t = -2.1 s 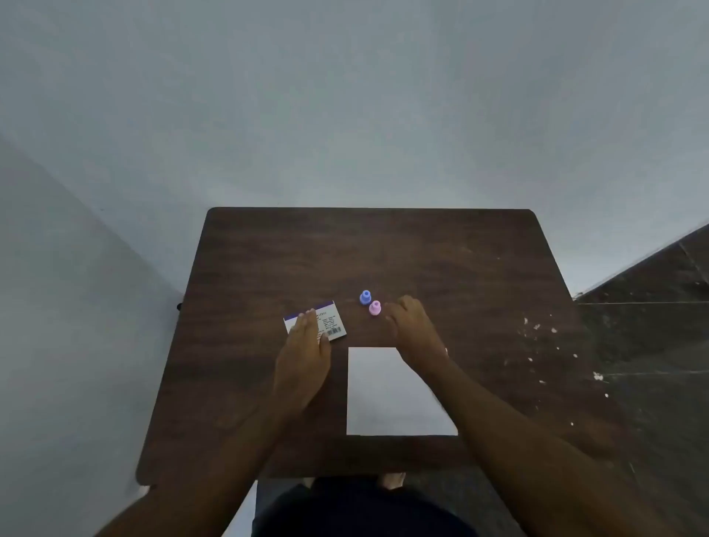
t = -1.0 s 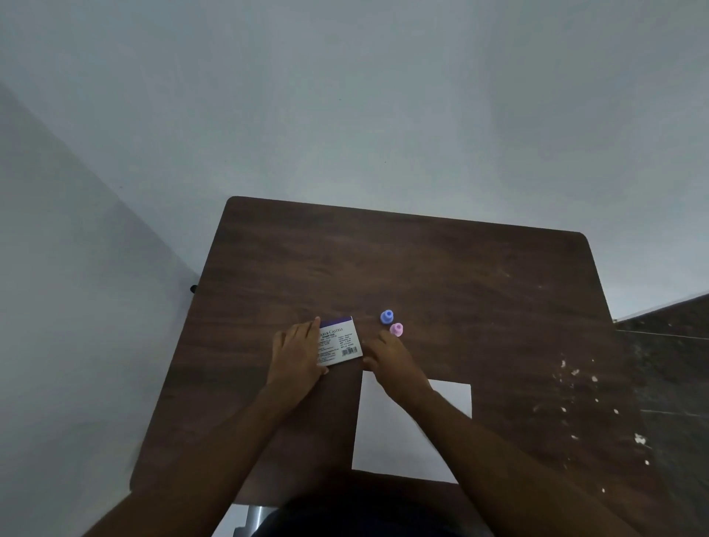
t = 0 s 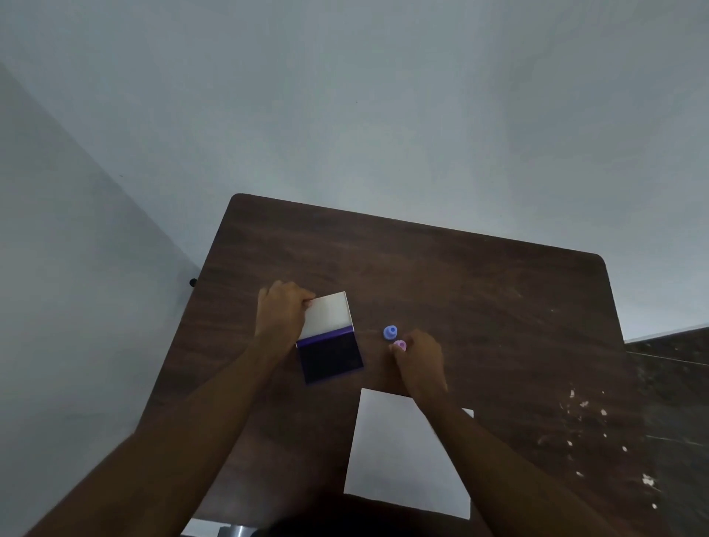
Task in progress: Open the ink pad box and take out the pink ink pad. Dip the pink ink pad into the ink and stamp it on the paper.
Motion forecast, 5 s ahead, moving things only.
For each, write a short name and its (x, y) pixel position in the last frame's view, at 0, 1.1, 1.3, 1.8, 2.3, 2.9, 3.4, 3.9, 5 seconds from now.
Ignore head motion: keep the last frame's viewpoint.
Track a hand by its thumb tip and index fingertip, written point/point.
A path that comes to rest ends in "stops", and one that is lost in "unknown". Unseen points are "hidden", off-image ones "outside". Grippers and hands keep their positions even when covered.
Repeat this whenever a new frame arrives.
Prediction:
small pink stamp: (400, 345) (369, 337) (369, 337) (373, 337) (371, 337) (340, 346) (310, 353) (310, 354) (317, 351)
round pink stamp cap: hidden (363, 338) (364, 337) (332, 340) (287, 364) stops
left hand: (306, 297)/(313, 292) (365, 339)/(361, 327) (368, 339)/(363, 328) (335, 347)/(330, 333) (289, 369)/(286, 355) (304, 380)/(289, 342) (318, 387)/(299, 338) stops
right hand: (396, 341)/(400, 349) (374, 337)/(368, 339) (371, 337)/(366, 339) (379, 339)/(362, 337) (374, 339)/(356, 337) (335, 342)/(340, 349) (305, 350)/(318, 345) (304, 365)/(318, 350) (314, 349)/(317, 356)

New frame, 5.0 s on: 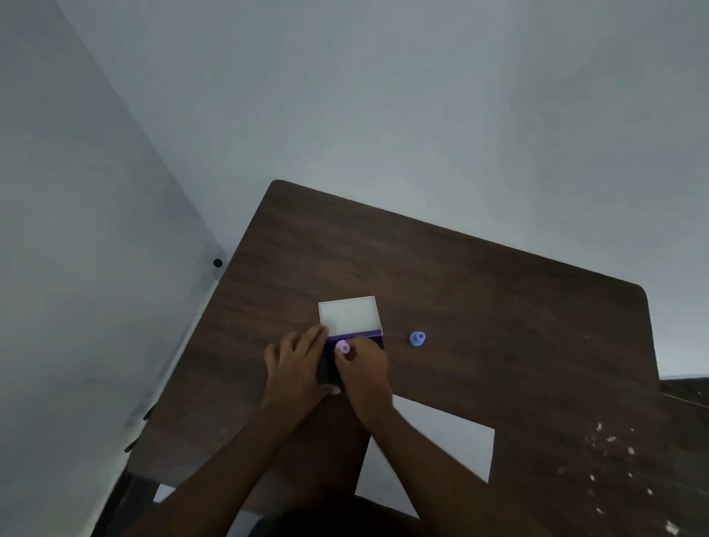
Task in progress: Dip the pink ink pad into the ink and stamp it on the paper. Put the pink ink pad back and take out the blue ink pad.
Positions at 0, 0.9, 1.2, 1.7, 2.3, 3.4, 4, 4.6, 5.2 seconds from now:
small pink stamp: (343, 348) (395, 402) (392, 403) (390, 401) (390, 399) (416, 404) (386, 381) (375, 374) (364, 373)
round pink stamp cap: (313, 357) (313, 357) (313, 357) (313, 357) (313, 357) (313, 357) (313, 357) (340, 370) (359, 373)
left hand: (341, 389)/(325, 331) (386, 439)/(386, 415) (384, 441)/(385, 424) (379, 446)/(379, 432) (379, 452)/(377, 431) (377, 427)/(371, 403) (312, 369)/(302, 343) (344, 379)/(339, 361) (353, 390)/(351, 382)
right hand: (342, 346)/(343, 354) (390, 396)/(395, 408) (387, 398)/(388, 403) (386, 397)/(387, 407) (384, 394)/(389, 407) (412, 403)/(411, 405) (395, 384)/(383, 378) (383, 376)/(373, 370) (371, 372)/(369, 368)

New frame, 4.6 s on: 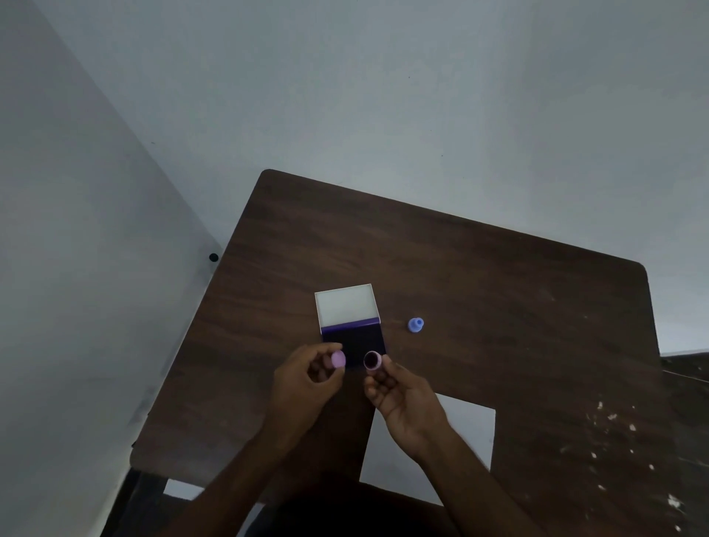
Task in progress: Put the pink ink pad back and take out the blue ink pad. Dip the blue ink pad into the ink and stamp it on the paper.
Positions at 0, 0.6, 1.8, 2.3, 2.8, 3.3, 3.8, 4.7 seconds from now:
small pink stamp: (373, 361) (363, 361) (434, 339) stops
small blue stamp: (415, 324) (415, 324) (415, 324) (415, 324) (415, 324) (424, 316) (430, 333) (380, 347)
round pink stamp cap: (338, 359) (357, 361) hidden hidden hidden hidden hidden hidden
round blue stamp cap: hidden hidden hidden hidden hidden hidden (420, 332) (322, 346)
left hand: (342, 367)/(337, 349) (352, 379)/(349, 370) (404, 366)/(395, 339) (407, 354)/(398, 329) (402, 359)/(394, 336) (398, 352)/(393, 342) (424, 336)/(417, 321) (325, 360)/(321, 338)
right hand: (382, 363)/(371, 358) (369, 360)/(367, 355) (432, 336)/(436, 337) (435, 332)/(435, 336) (420, 324)/(429, 316) (427, 314)/(431, 315) (432, 332)/(429, 330) (391, 349)/(371, 342)

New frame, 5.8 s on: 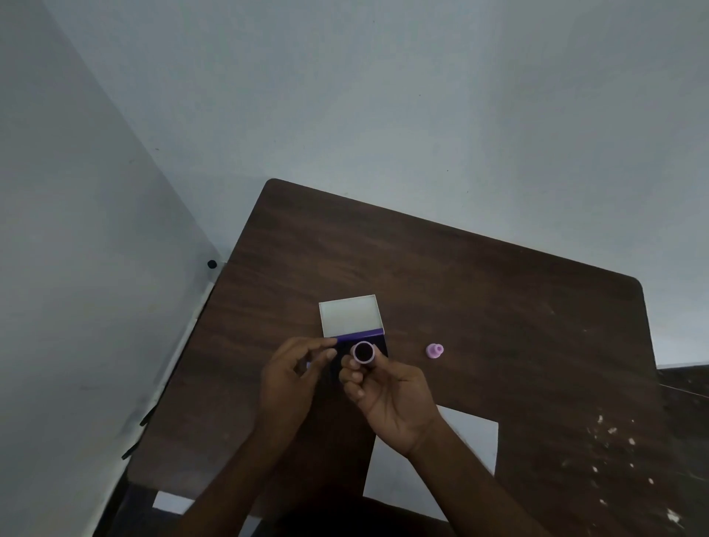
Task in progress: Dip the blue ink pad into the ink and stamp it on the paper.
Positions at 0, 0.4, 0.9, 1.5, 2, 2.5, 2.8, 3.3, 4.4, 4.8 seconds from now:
small blue stamp: (364, 353) (364, 352) (382, 347) (375, 342) (396, 345) (422, 394) (413, 405) (409, 407) (406, 404) (431, 404)
left hand: (334, 356)/(334, 346) (369, 370)/(345, 343) (360, 380)/(340, 329) (363, 374)/(351, 334) (370, 374)/(363, 334) (389, 417)/(385, 390) (394, 424)/(384, 389) (391, 425)/(377, 386) (393, 419)/(382, 385) (394, 418)/(388, 386)
right hand: (367, 352)/(351, 350) (373, 354)/(353, 344) (378, 345)/(383, 345) (373, 344)/(381, 341) (395, 345)/(398, 348) (413, 397)/(424, 403) (404, 407)/(418, 407) (401, 410)/(414, 407) (397, 409)/(409, 407) (423, 403)/(433, 411)

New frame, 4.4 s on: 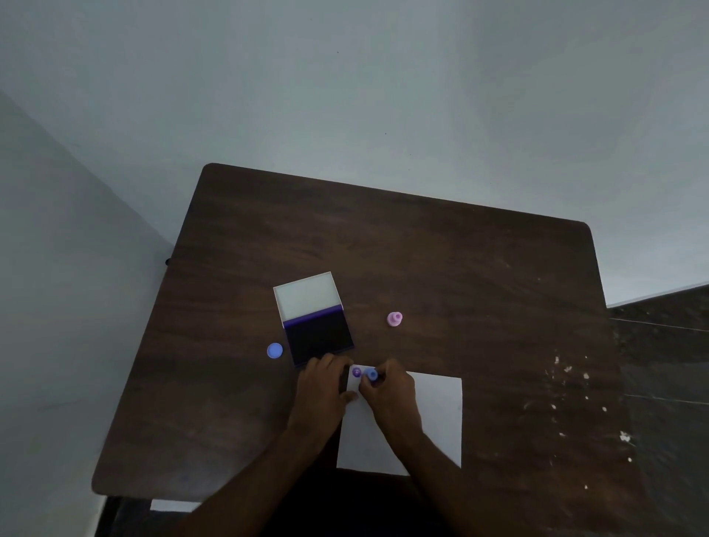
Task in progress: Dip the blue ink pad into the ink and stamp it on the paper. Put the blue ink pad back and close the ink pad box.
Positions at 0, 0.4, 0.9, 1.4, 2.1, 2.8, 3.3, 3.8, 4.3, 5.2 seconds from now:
small blue stamp: (371, 374) (394, 370) (382, 365) (333, 346) (318, 341) (318, 339) (315, 341) (303, 341) (300, 341) (320, 338)
round blue stamp cap: (275, 350) (275, 350) (275, 350) (275, 350) (269, 347) (266, 339) (285, 340) (290, 340) (293, 342) (313, 339)
left hand: (358, 390)/(346, 359) (359, 389)/(351, 360) (356, 385)/(345, 357) (265, 366)/(251, 349) (273, 351)/(262, 337) (273, 347)/(266, 330) (287, 353)/(277, 332) (290, 353)/(282, 334) (292, 354)/(283, 337) (313, 362)/(301, 338)
right hand: (361, 380)/(374, 377) (385, 371)/(395, 377) (379, 364)/(380, 370) (337, 348)/(332, 344) (323, 344)/(314, 344) (322, 343)/(312, 342) (320, 344)/(310, 342) (308, 338)/(304, 337) (305, 340)/(303, 339) (326, 342)/(327, 334)

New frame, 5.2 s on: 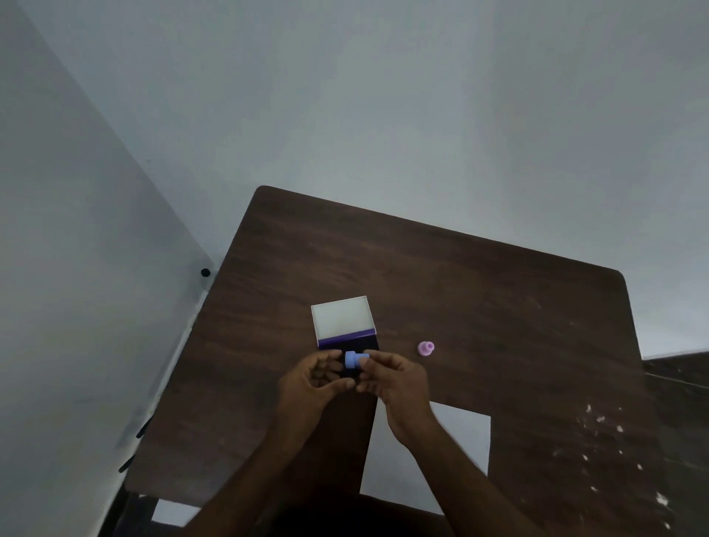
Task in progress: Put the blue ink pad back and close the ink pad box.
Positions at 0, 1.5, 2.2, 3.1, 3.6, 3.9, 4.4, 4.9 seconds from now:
white and purple ink pad box: (346, 334) (346, 334) (346, 334) (350, 342) (354, 357) stops
small blue stamp: (356, 360) (428, 364) stops
left hand: (350, 382)/(339, 357) (372, 368)/(367, 352) (313, 328)/(301, 314) (302, 327)/(304, 317) (297, 350)/(307, 344) (304, 358)/(311, 352) (327, 364)/(321, 351) (329, 363)/(320, 351)
right hand: (363, 364)/(364, 356) (424, 354)/(428, 354) (375, 325)/(375, 313) (385, 301)/(382, 312) (393, 321)/(387, 336) (392, 335)/(387, 343) (384, 351)/(381, 346) (380, 353)/(379, 345)

